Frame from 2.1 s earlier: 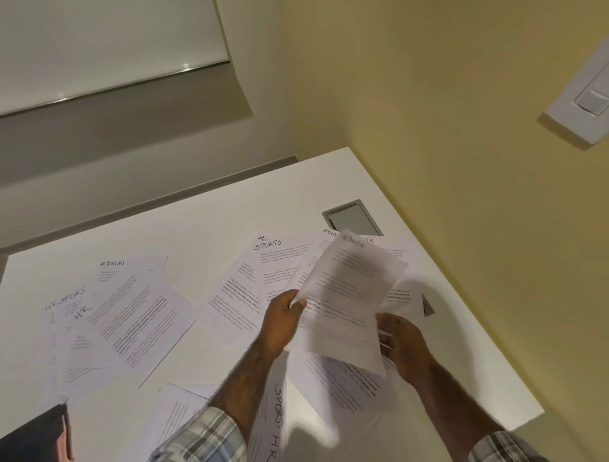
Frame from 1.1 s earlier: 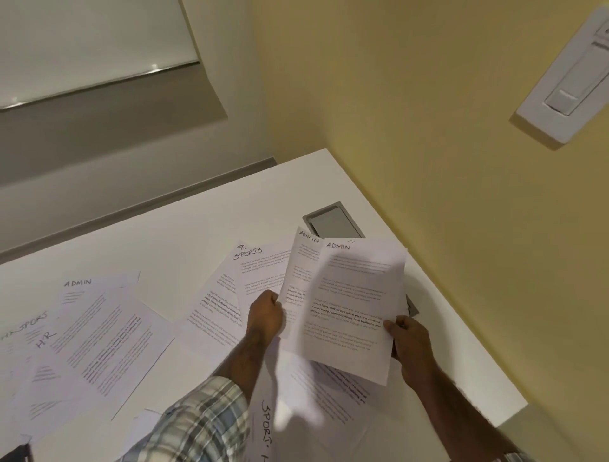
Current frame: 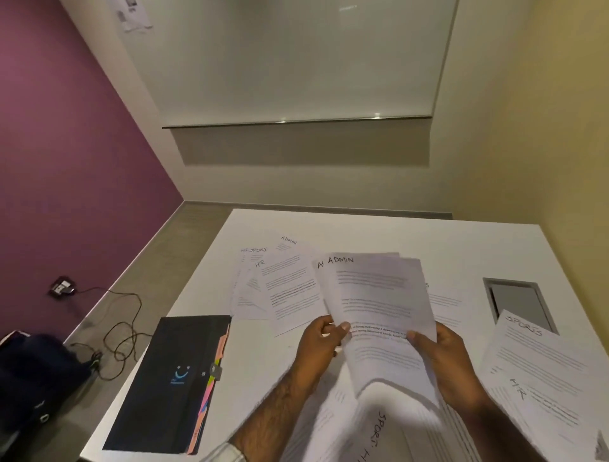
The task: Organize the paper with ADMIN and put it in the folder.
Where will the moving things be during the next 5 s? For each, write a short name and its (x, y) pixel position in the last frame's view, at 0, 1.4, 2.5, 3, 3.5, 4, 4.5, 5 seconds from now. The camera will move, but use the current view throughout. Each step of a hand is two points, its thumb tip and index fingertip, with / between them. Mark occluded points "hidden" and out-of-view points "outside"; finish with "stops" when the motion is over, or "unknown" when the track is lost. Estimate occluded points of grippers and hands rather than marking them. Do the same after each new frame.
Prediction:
stack of ADMIN papers: (383, 319) (324, 334) (307, 319) (306, 313) (267, 302) (267, 299) (300, 330) (344, 331)
ADMIN paper sheet: (284, 247) (284, 247) (293, 265) (235, 254) hidden hidden hidden hidden
left hand: (347, 322)/(345, 321) (277, 295)/(283, 300) (249, 275)/(256, 273) (187, 262)/(193, 259) (223, 316)/(222, 322) (238, 282)/(242, 274) (273, 329)/(273, 320) (316, 295)/(321, 305)
right hand: (408, 334)/(406, 319) (363, 329)/(365, 340) (337, 317)/(331, 318) (338, 312)/(334, 312) (308, 307)/(303, 305) (310, 302)/(309, 297) (324, 346)/(326, 330) (375, 345)/(377, 337)

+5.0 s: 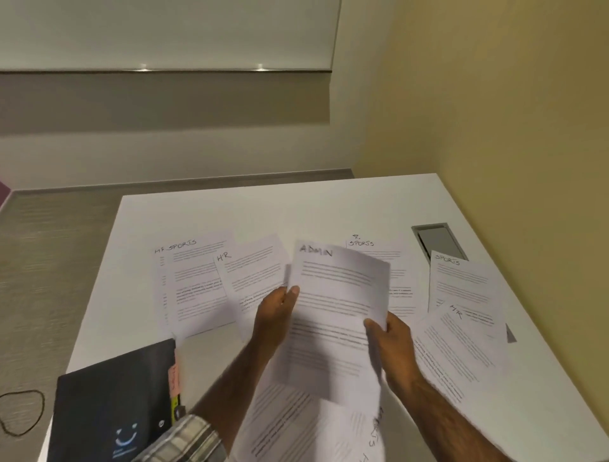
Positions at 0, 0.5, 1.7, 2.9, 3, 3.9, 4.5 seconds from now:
stack of ADMIN papers: (335, 319) (440, 325) (413, 305) (399, 309) (394, 326) (391, 327) (326, 352)
ADMIN paper sheet: (338, 278) (341, 286) (302, 274) hidden hidden hidden hidden
left hand: (295, 290)/(300, 298) (331, 287)/(311, 268) (259, 302)/(264, 294) (372, 326)/(375, 315) (372, 331)/(370, 314) (368, 328)/(363, 316) (287, 351)/(290, 341)
right hand: (369, 323)/(367, 314) (471, 331)/(473, 324) (444, 303)/(440, 296) (422, 311)/(420, 301) (418, 318)/(414, 300) (427, 319)/(420, 308) (369, 344)/(372, 351)

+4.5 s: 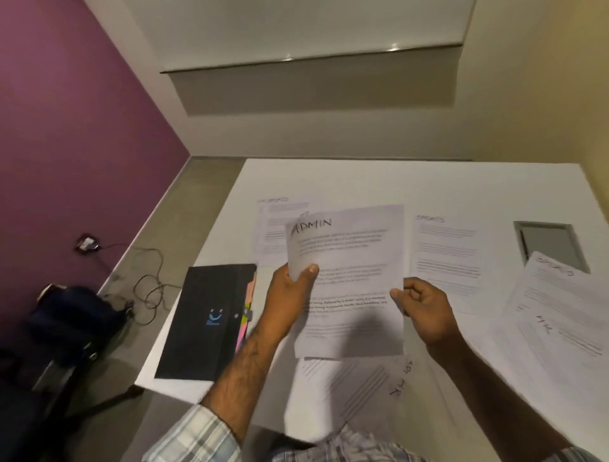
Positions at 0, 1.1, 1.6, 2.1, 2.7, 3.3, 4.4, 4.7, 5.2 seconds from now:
stack of ADMIN papers: (348, 281) (285, 325) (295, 329) (298, 328) (294, 327) (276, 301) (217, 313) (218, 320) hidden
left hand: (314, 267)/(319, 261) (242, 329)/(227, 295) (237, 314)/(225, 300) (244, 327)/(232, 297) (245, 324)/(245, 295) (220, 302)/(222, 296) (215, 294)/(217, 283) (221, 297)/(221, 288) (247, 309)/(243, 299)
right hand: (393, 292)/(392, 296) (310, 349)/(312, 351) (317, 359)/(321, 354) (320, 358)/(319, 357) (318, 356)/(317, 355) (301, 327)/(298, 328) (226, 314)/(217, 320) (222, 315)/(217, 320) (266, 350)/(269, 360)

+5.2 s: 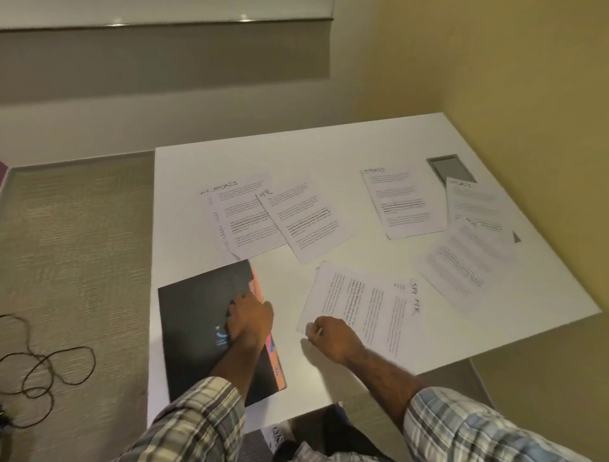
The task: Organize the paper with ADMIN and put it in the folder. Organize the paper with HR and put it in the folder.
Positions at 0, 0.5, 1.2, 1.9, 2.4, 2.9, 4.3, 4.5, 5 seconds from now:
stack of HR papers: (362, 312) (369, 315) (385, 295) (388, 300) (396, 266) (367, 257) (339, 238) (342, 234) (349, 221)
HR paper sheet: (215, 224) (215, 224) (215, 224) (215, 224) (215, 224) (215, 224) (241, 201) (230, 202) (249, 225)
left hand: (266, 305)/(249, 300) (348, 326)/(335, 286) (366, 317)/(359, 298) (361, 282)/(358, 267) (352, 252)/(357, 254) (313, 265)/(321, 266) (237, 207)/(241, 217) (217, 202)/(225, 209) (216, 230)/(213, 230)
right hand: (311, 332)/(316, 340) (389, 331)/(398, 323) (409, 319)/(408, 284) (426, 309)/(423, 284) (433, 278)/(440, 269) (382, 257)/(380, 258) (361, 235)/(358, 235) (365, 232)/(365, 235) (366, 223)/(365, 224)

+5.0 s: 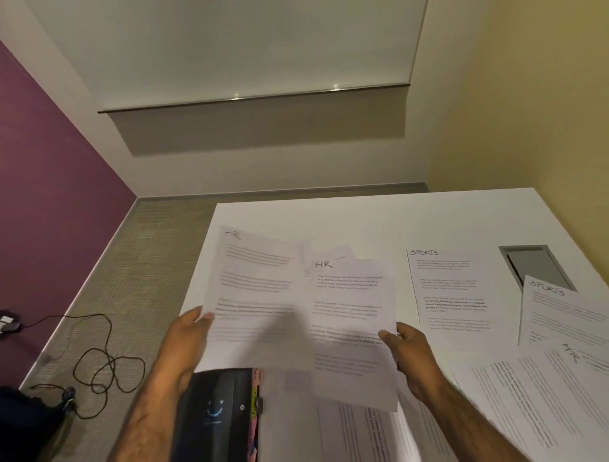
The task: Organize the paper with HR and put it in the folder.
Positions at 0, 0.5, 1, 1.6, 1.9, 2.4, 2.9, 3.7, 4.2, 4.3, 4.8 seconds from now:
stack of HR papers: (354, 331) (316, 341) (275, 348) (244, 339) (247, 342) (261, 339) (312, 348) (411, 342) (412, 382) (407, 377) (418, 359)
HR paper sheet: (331, 253) (336, 273) (341, 293) (336, 299) (337, 296) (357, 287) (361, 325) hidden hidden hidden hidden
HR paper sheet: (538, 400) (538, 400) (538, 400) (538, 400) (538, 400) (538, 400) (538, 400) (538, 400) (538, 400) (538, 400) (528, 387)
left hand: (211, 314)/(214, 309) (281, 331)/(284, 333) (250, 348)/(252, 343) (218, 343)/(221, 338) (221, 348)/(225, 344) (237, 339)/(238, 337) (320, 337)/(322, 323) (384, 359)/(382, 342) (396, 396)/(382, 376) (404, 400)/(386, 379) (405, 363)/(395, 350)
right hand: (382, 333)/(380, 336) (369, 328)/(356, 322) (358, 309)/(374, 317) (361, 318)/(377, 310) (367, 316)/(376, 306) (388, 305)/(384, 300) (431, 337)/(423, 330) (448, 367)/(448, 350) (453, 404)/(442, 384) (450, 403)/(439, 387) (518, 395)/(525, 403)

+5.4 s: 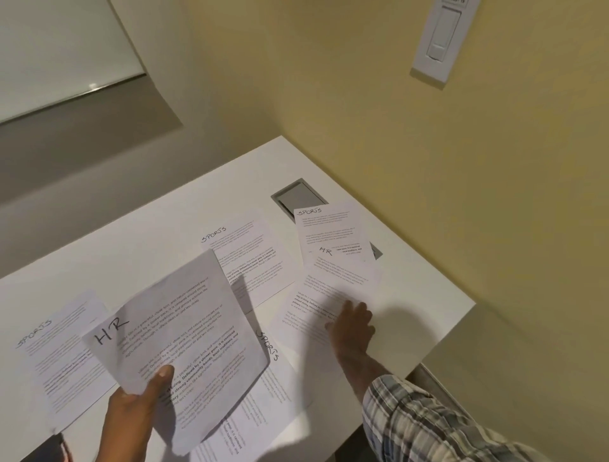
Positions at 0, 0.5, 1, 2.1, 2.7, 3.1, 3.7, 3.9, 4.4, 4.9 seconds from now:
stack of HR papers: (183, 348) (185, 346) (169, 367) (189, 353) (185, 358) (192, 358) (199, 361) (194, 371) (161, 390) (121, 459)
HR paper sheet: (324, 305) (332, 305) (339, 307) hidden hidden hidden hidden hidden hidden hidden
left hand: (175, 362)/(158, 353) (172, 364)/(160, 351) (153, 378)/(141, 366) (140, 364)/(143, 347) (123, 371)/(127, 356) (147, 387)/(149, 362) (147, 382)/(154, 366) (149, 397)/(147, 383) (96, 439)/(98, 420) outside
right hand: (329, 322)/(349, 307) (335, 321)/(374, 307) (354, 326)/(355, 327) (233, 341)/(218, 321) (231, 341)/(221, 333) (231, 346)/(227, 327) (238, 344)/(224, 330) (239, 353)/(225, 338) (209, 375)/(195, 362) (156, 427)/(149, 414)

